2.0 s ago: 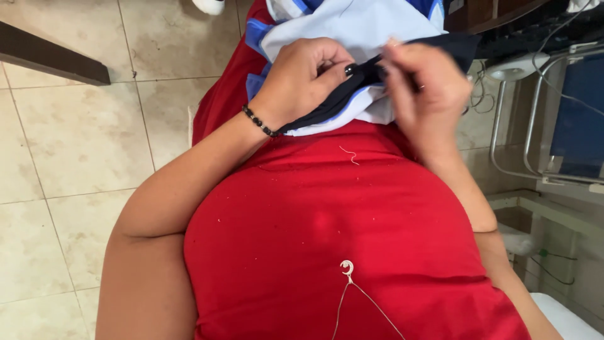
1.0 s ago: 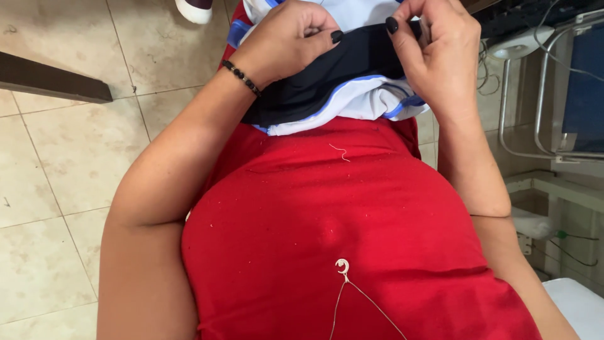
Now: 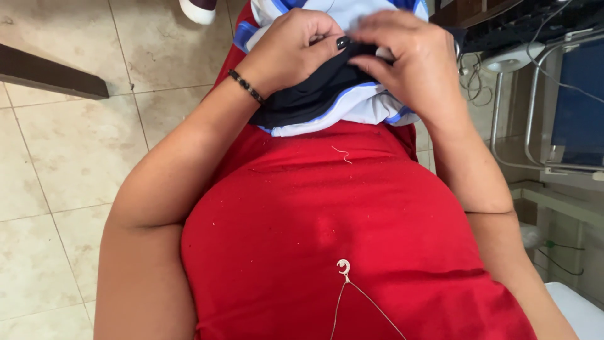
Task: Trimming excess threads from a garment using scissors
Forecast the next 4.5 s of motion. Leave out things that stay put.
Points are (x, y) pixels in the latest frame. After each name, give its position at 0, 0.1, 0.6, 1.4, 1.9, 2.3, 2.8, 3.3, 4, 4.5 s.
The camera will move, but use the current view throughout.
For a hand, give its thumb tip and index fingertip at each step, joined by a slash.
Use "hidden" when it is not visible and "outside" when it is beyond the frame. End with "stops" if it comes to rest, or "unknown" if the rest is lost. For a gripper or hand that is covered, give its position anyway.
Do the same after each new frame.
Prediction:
blue, white and navy garment: (340, 68) (340, 70) (342, 63) (340, 62) (377, 59) (360, 63) (355, 68) (356, 64) (358, 63) (360, 61)
metal scissors: (396, 58) (396, 58) (408, 81) (424, 50) (426, 68) (427, 83) (428, 101) (394, 57) (392, 56) (445, 21)
left hand: (340, 43)/(336, 53) (339, 43)/(333, 53) (332, 67)/(322, 70) (305, 94)/(296, 70) (359, 83)/(336, 72) (335, 63)/(340, 58) (358, 37)/(338, 50) (364, 36)/(361, 56) (365, 42)/(366, 55) (354, 50)/(349, 61)
right hand: (353, 56)/(357, 27) (366, 43)/(361, 34) (383, 17)/(384, 26) (394, 49)/(401, 37) outside/(516, 4) unknown

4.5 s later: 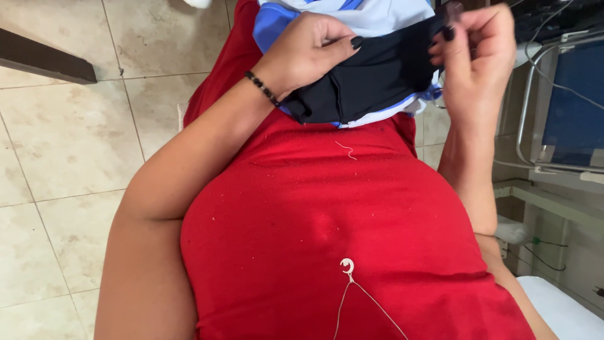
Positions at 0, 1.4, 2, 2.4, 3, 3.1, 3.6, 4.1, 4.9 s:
blue, white and navy garment: (363, 57) (358, 57) (349, 58) (346, 62) (349, 62) (349, 64) (353, 62) (348, 57) (351, 54)
metal scissors: (453, 19) (393, 55) (384, 74) (394, 52) (420, 41) (418, 41) (415, 33) (376, 73) (376, 74)
left hand: (357, 44)/(352, 55) (350, 57)/(355, 56) (333, 70)/(338, 62) (335, 76)/(338, 63) (324, 82)/(322, 75) (326, 80)/(322, 73) (337, 54)/(335, 67) (337, 55)/(331, 77) (338, 57)/(339, 74)
right hand: (452, 26)/(458, 28) (386, 51)/(403, 56) (368, 71)/(382, 75) (366, 59)/(381, 32) (383, 41)/(399, 40) (381, 41)/(395, 41) (410, 33)/(403, 38) (360, 69)/(370, 75) (358, 71)/(370, 76)

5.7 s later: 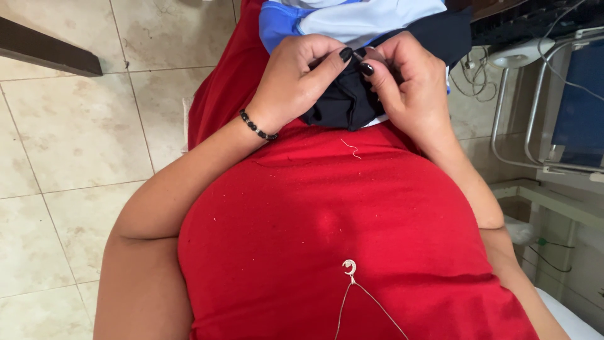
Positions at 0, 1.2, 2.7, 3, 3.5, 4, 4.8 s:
blue, white and navy garment: (362, 47) (355, 56) (386, 39) (380, 48) (371, 53) (367, 55) (369, 49)
metal scissors: (385, 66) (432, 31) (430, 82) (443, 81) (440, 64) (437, 41) (463, 98)
left hand: (348, 52)/(346, 71) (336, 74)/(340, 53) (375, 72)/(387, 73) (369, 65)/(372, 71) (372, 85)/(357, 78) (365, 69)/(358, 76) (359, 51)/(329, 81)
right hand: (369, 59)/(378, 64) (405, 20)/(407, 20) (379, 81)/(393, 71) (402, 66)/(397, 67) (398, 56)/(391, 28) (394, 40)/(400, 44) (520, 66)/(470, 87)

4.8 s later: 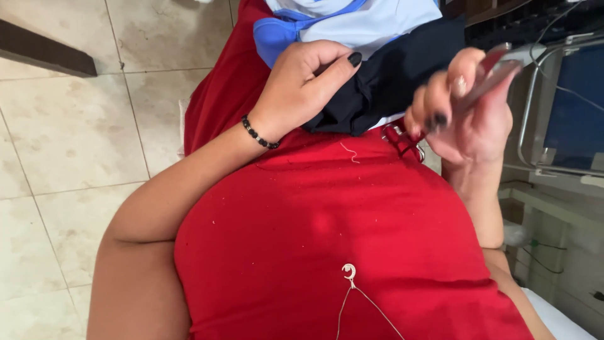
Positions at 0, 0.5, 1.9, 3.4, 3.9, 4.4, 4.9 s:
blue, white and navy garment: (366, 55) (364, 51) (369, 52) (375, 52) (370, 57) (364, 54) (383, 53)
metal scissors: (458, 104) (406, 84) (432, 68) (571, 34) (444, 70) (435, 57) (450, 116)
left hand: (356, 57)/(326, 86) (358, 60)/(325, 90) (358, 64)/(348, 88) (368, 74)/(363, 72) (356, 70)/(364, 64) (353, 72)/(361, 67) (363, 66)/(360, 79)
right hand: (513, 74)/(464, 93) (397, 82)/(401, 82) (390, 75)/(403, 63) (537, 20)/(545, 18) (409, 55)/(406, 58) (415, 45)/(418, 46) (423, 67)/(421, 69)

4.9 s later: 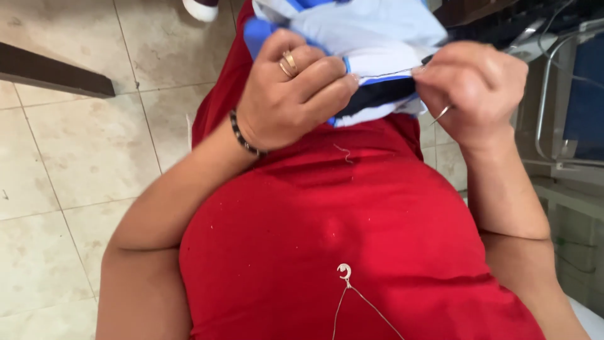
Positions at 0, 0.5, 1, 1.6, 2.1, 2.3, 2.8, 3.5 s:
blue, white and navy garment: (368, 57) (359, 62) (353, 71) (335, 62) (343, 57) (348, 60) (336, 60) (359, 56)
metal scissors: (442, 113) (448, 94) (451, 71) (441, 17) (423, 52) (471, 73) (391, 69) (504, 105)
left hand: (347, 70)/(347, 83) (327, 84)/(330, 107) (334, 85)/(341, 86) (337, 88)/(337, 97) (336, 87)/(338, 93) (339, 83)/(340, 90) (315, 85)/(321, 83) (338, 23)/(336, 46)
right hand: (411, 67)/(409, 69) (390, 92)/(384, 94) (417, 93)/(417, 70) (343, 78)/(358, 64) (395, 133)/(394, 136) (458, 157)/(443, 134) (339, 93)/(353, 43) outside

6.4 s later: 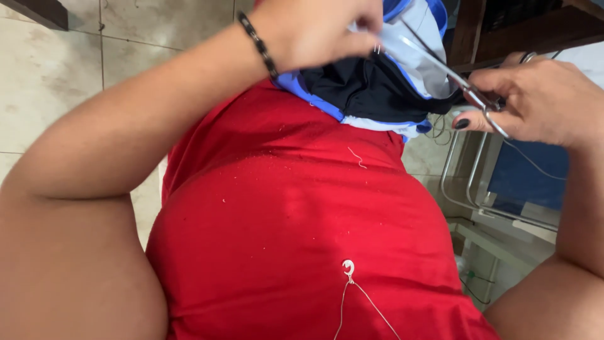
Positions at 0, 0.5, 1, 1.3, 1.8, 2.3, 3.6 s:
blue, white and navy garment: (373, 74) (375, 69) (376, 70) (375, 71) (369, 66) (389, 65) (383, 60)
metal scissors: (462, 83) (438, 105) (441, 69) (438, 63) (468, 67) (505, 85) (439, 38)
left hand: (376, 45)/(371, 39) (374, 11)/(365, 26) (390, 9)/(378, 19) (392, 12)/(381, 21) (368, 15)/(349, 16) (397, 63)/(379, 64) (370, 84)/(349, 88)
right hand: (460, 124)/(485, 101) (438, 136)/(473, 115) (441, 109)/(488, 84) (434, 101)/(486, 69) (447, 99)/(463, 50) (443, 86)/(473, 77) (403, 15)/(407, 20)

